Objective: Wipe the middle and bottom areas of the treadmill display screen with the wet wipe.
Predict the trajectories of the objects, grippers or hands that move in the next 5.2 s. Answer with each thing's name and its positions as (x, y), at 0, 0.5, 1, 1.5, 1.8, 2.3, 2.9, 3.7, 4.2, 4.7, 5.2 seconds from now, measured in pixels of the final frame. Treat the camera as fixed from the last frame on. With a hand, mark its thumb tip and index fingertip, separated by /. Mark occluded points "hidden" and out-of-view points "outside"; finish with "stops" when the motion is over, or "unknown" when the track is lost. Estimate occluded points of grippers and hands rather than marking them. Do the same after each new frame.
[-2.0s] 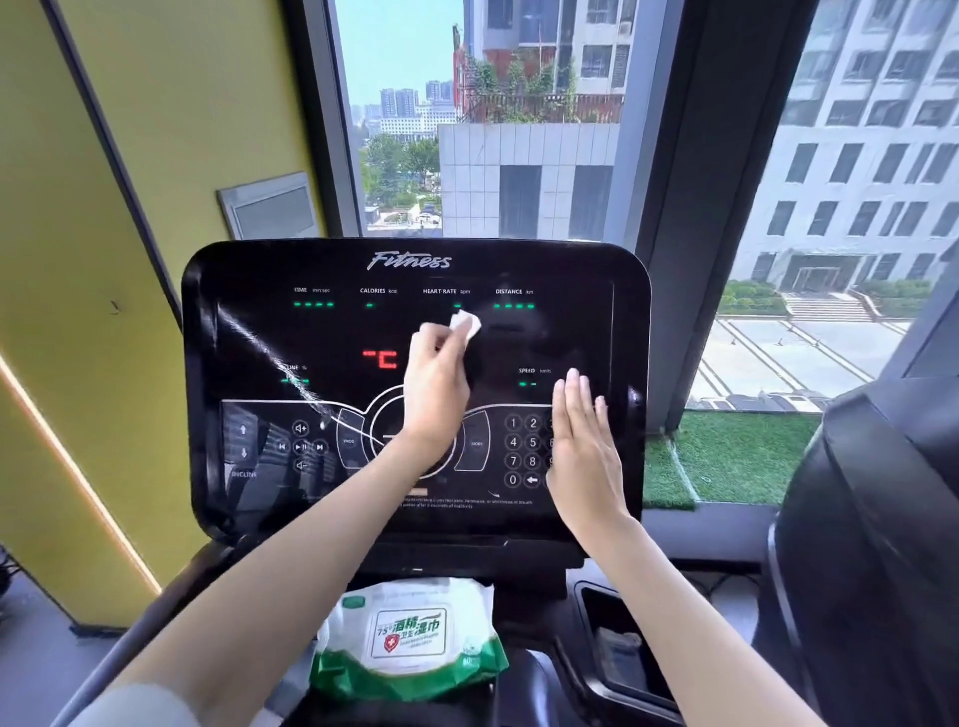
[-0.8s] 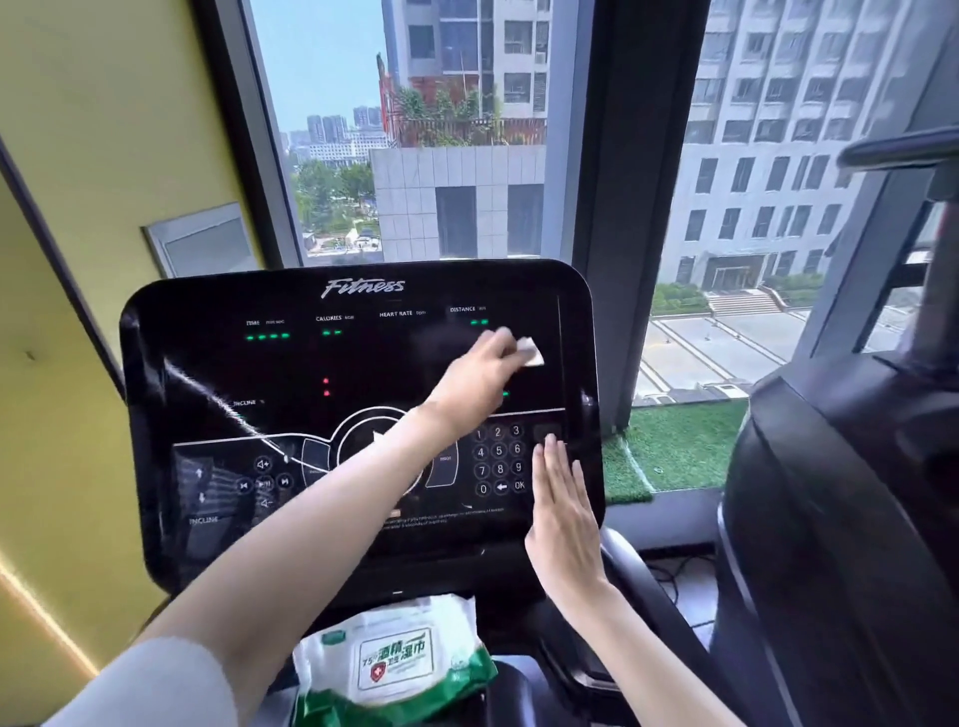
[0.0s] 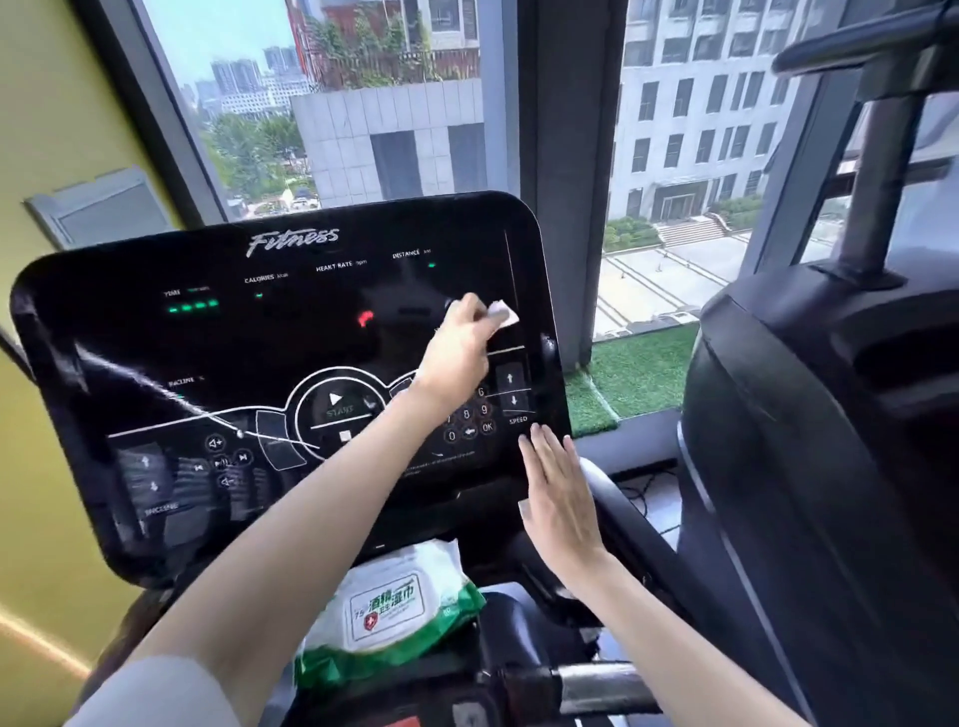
white wet wipe: (502, 313) (518, 373) (537, 458) (497, 423) (487, 443) (464, 412) (435, 411) (458, 446) (422, 455) (329, 468) (304, 471)
left hand: (461, 350)/(501, 324) (476, 408)/(505, 379) (500, 469)/(528, 452) (446, 442)/(487, 423) (444, 454)/(482, 438) (426, 435)/(460, 411) (394, 448)/(433, 409) (415, 476)/(455, 447) (389, 489)/(423, 452) (312, 493)/(329, 463) (292, 506)/(306, 473)
right hand: (541, 518)/(530, 447) (535, 520)/(526, 460) (546, 520)/(541, 480) (531, 507)/(508, 475) (525, 531)/(503, 466) (513, 537)/(493, 475) (506, 534)/(481, 476) (504, 513)/(481, 474) (502, 505)/(479, 479) (451, 492)/(430, 464) (387, 543)/(370, 517)

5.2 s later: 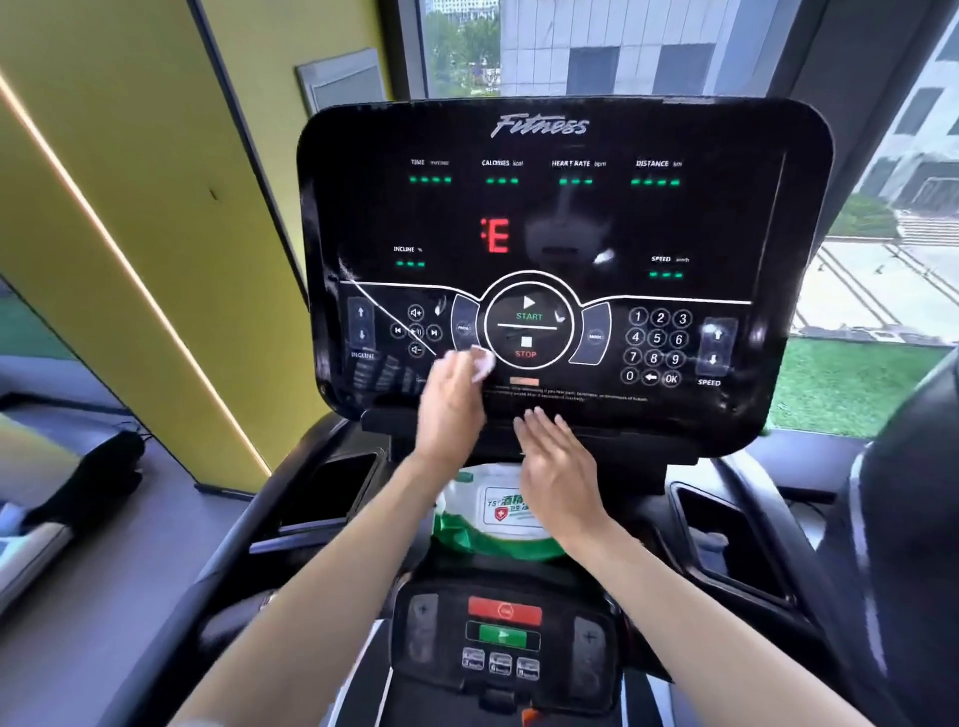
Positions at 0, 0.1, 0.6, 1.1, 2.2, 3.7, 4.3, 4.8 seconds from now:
white wet wipe: (481, 361) (521, 376) (489, 365) (374, 353) (405, 305) (419, 272) (463, 368) (438, 381)
left hand: (463, 389)/(483, 364) (493, 400)/(522, 382) (460, 388)/(491, 362) (369, 361)/(371, 339) (386, 325)/(403, 300) (404, 303)/(422, 281) (429, 373)/(463, 362) (432, 386)/(441, 358)
right hand: (537, 452)/(526, 424) (539, 450)/(527, 421) (542, 450)/(525, 423) (490, 458)/(463, 418) (478, 458)/(462, 426) (483, 474)/(462, 424) (476, 451)/(454, 413) (444, 382)/(441, 376)

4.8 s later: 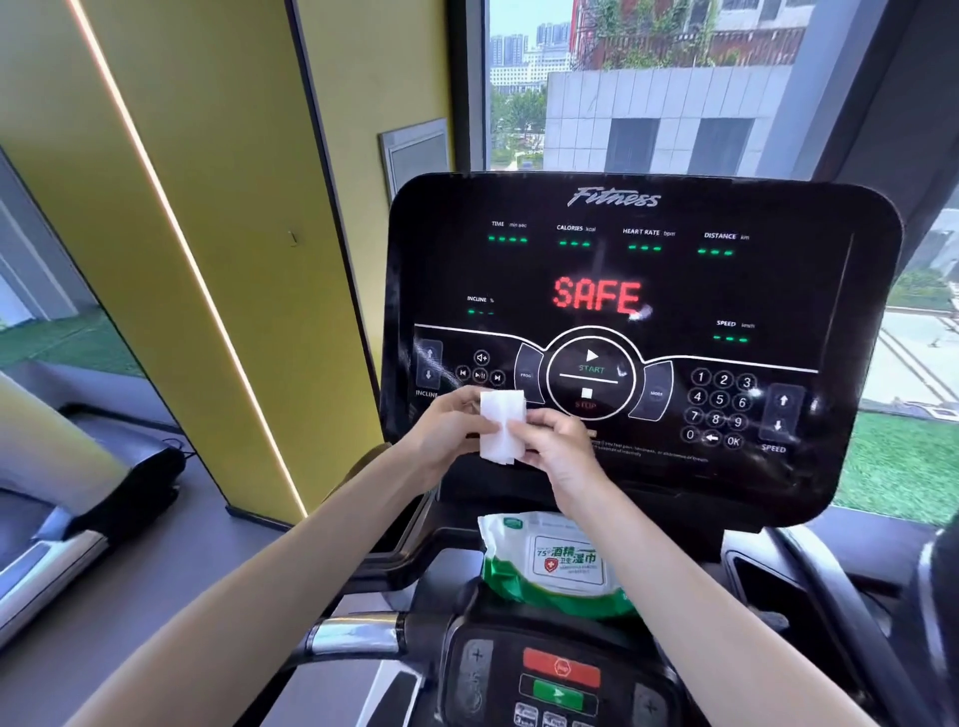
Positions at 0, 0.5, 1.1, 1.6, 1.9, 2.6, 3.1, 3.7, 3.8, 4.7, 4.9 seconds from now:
white wet wipe: (502, 424) (500, 430) (493, 428) (467, 454) (481, 443) (472, 457) (492, 414) (538, 338) (472, 309) (471, 378) (531, 383)
left hand: (497, 429)/(506, 403) (494, 402)/(492, 407) (475, 438)/(489, 414) (446, 457)/(465, 441) (476, 462)/(497, 437) (450, 446)/(471, 436) (494, 416)/(491, 409) (521, 345)/(528, 339) (468, 323)/(466, 313) (474, 381)/(472, 377) (521, 398)/(530, 386)
right hand: (508, 426)/(506, 420) (503, 410)/(500, 420) (507, 417)/(501, 417) (508, 414)/(505, 413) (483, 418)/(469, 439) (498, 439)/(483, 435) (509, 428)/(507, 413) (599, 453)/(586, 387) (604, 457)/(592, 389) (617, 463)/(599, 396) (620, 458)/(599, 401)

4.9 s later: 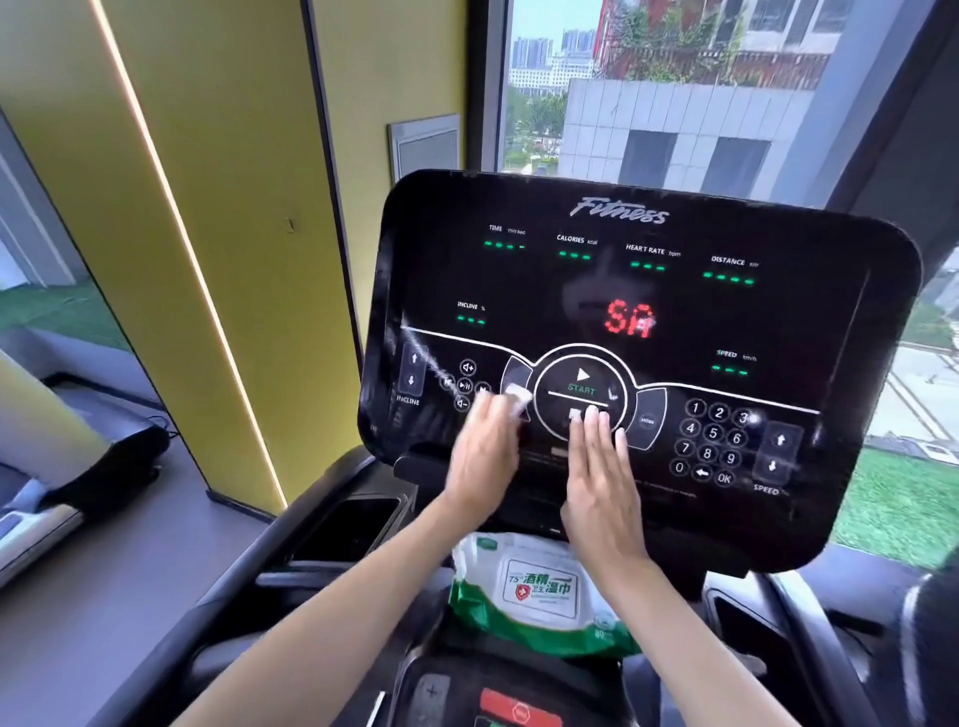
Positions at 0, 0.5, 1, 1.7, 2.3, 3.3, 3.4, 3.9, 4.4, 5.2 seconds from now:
white wet wipe: (517, 396) (522, 319) (607, 401) (595, 351) (587, 408) (504, 321) (501, 309) (624, 334) (676, 382) (622, 342)
left hand: (505, 411)/(516, 399) (519, 350)/(533, 326) (562, 399)/(595, 401) (577, 376)/(593, 365) (543, 421)/(589, 406) (490, 344)/(501, 320) (501, 337)/(497, 310) (591, 370)/(624, 339) (625, 407)/(673, 386) (573, 368)/(623, 347)
right hand: (604, 484)/(587, 421) (630, 487)/(604, 411) (656, 493)/(632, 431) (667, 475)/(639, 432) (658, 484)/(662, 410) (659, 489)/(648, 422) (656, 491)/(648, 422) (665, 494)/(649, 415) (692, 505)/(668, 479) (726, 512)/(704, 489)

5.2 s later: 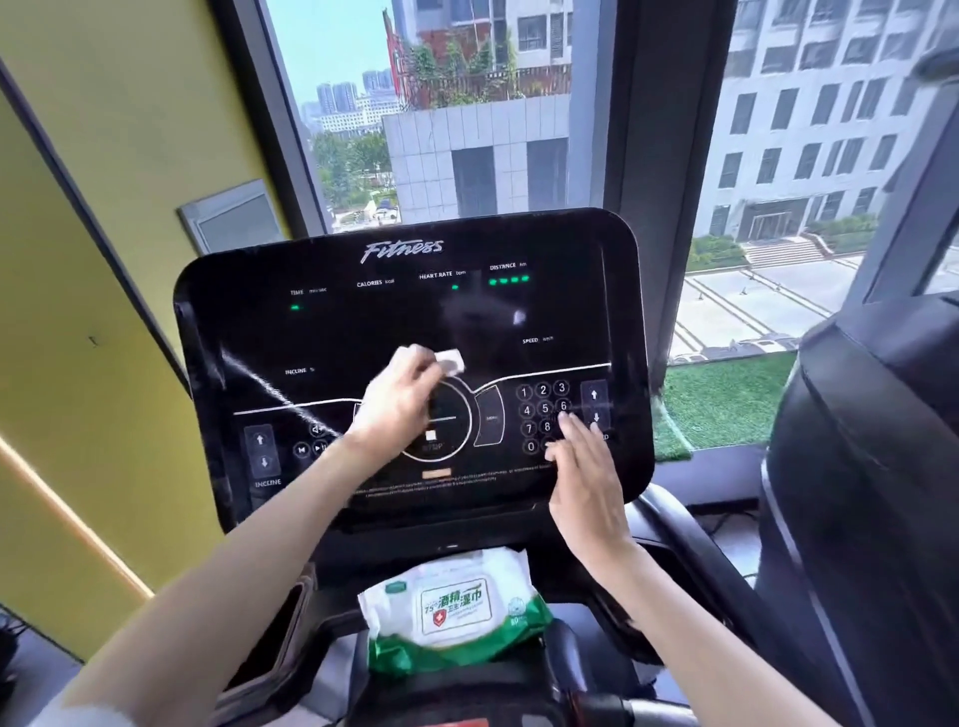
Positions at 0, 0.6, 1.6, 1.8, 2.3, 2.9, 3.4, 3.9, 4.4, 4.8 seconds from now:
white wet wipe: (448, 361) (473, 321) (575, 403) (546, 252) (559, 249) (611, 451) (500, 487) (291, 486) (232, 468) (280, 387)
left hand: (416, 398)/(449, 365) (441, 343)/(474, 327) (521, 415)/(564, 411) (510, 287)/(546, 256) (527, 269)/(559, 250) (567, 453)/(605, 455) (464, 480)/(503, 492) (262, 484)/(280, 489) (222, 500)/(224, 455) (283, 398)/(275, 388)
right hand: (576, 473)/(553, 460) (581, 475)/(562, 465) (626, 494)/(607, 479) (627, 489)/(612, 477) (626, 495)/(611, 480) (630, 531)/(616, 504) (554, 534)/(534, 509) (423, 543)/(397, 529) (397, 531)/(366, 524) (439, 487)/(410, 475)

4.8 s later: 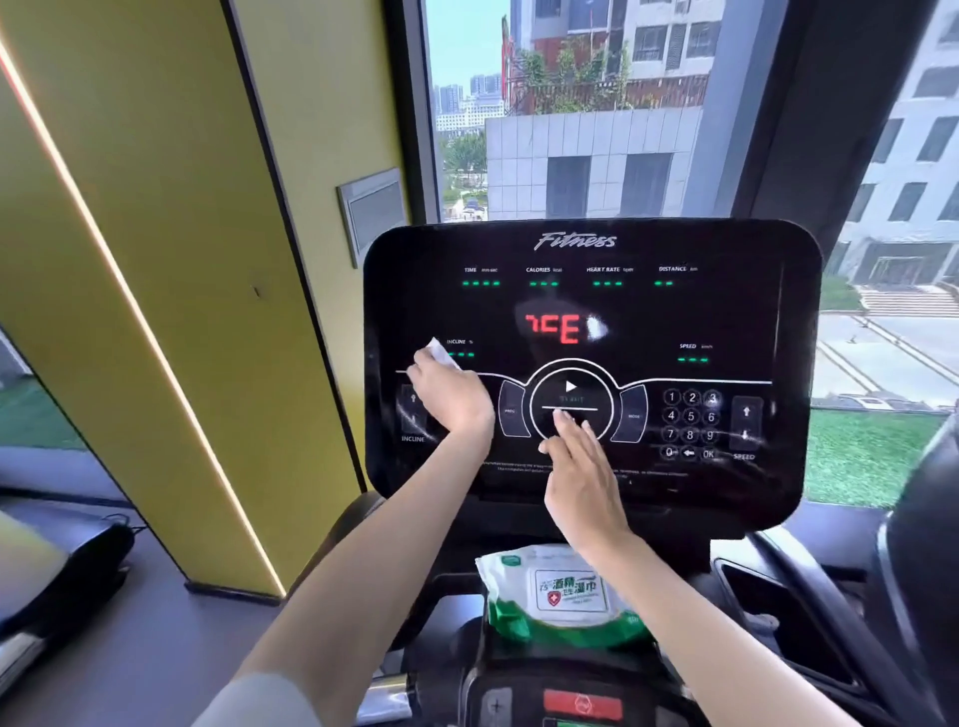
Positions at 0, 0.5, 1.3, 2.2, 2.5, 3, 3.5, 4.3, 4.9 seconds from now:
white wet wipe: (441, 354) (549, 351) (515, 401) (561, 319) (521, 339) (535, 355) (472, 313) (706, 259) (788, 360)
left hand: (443, 364)/(434, 354) (546, 360)/(554, 333) (511, 372)/(512, 388) (545, 343)/(553, 331) (508, 351)/(521, 339) (523, 373)/(539, 367) (467, 331)/(475, 324) (683, 290)/(706, 273) (748, 367)/(771, 369)
right hand: (572, 473)/(547, 456) (593, 379)/(588, 361) (531, 410)/(531, 400) (648, 426)/(626, 402) (655, 433)/(637, 398) (642, 444)/(625, 418) (629, 429)/(610, 409) (737, 435)/(728, 377) (778, 470)/(761, 440)

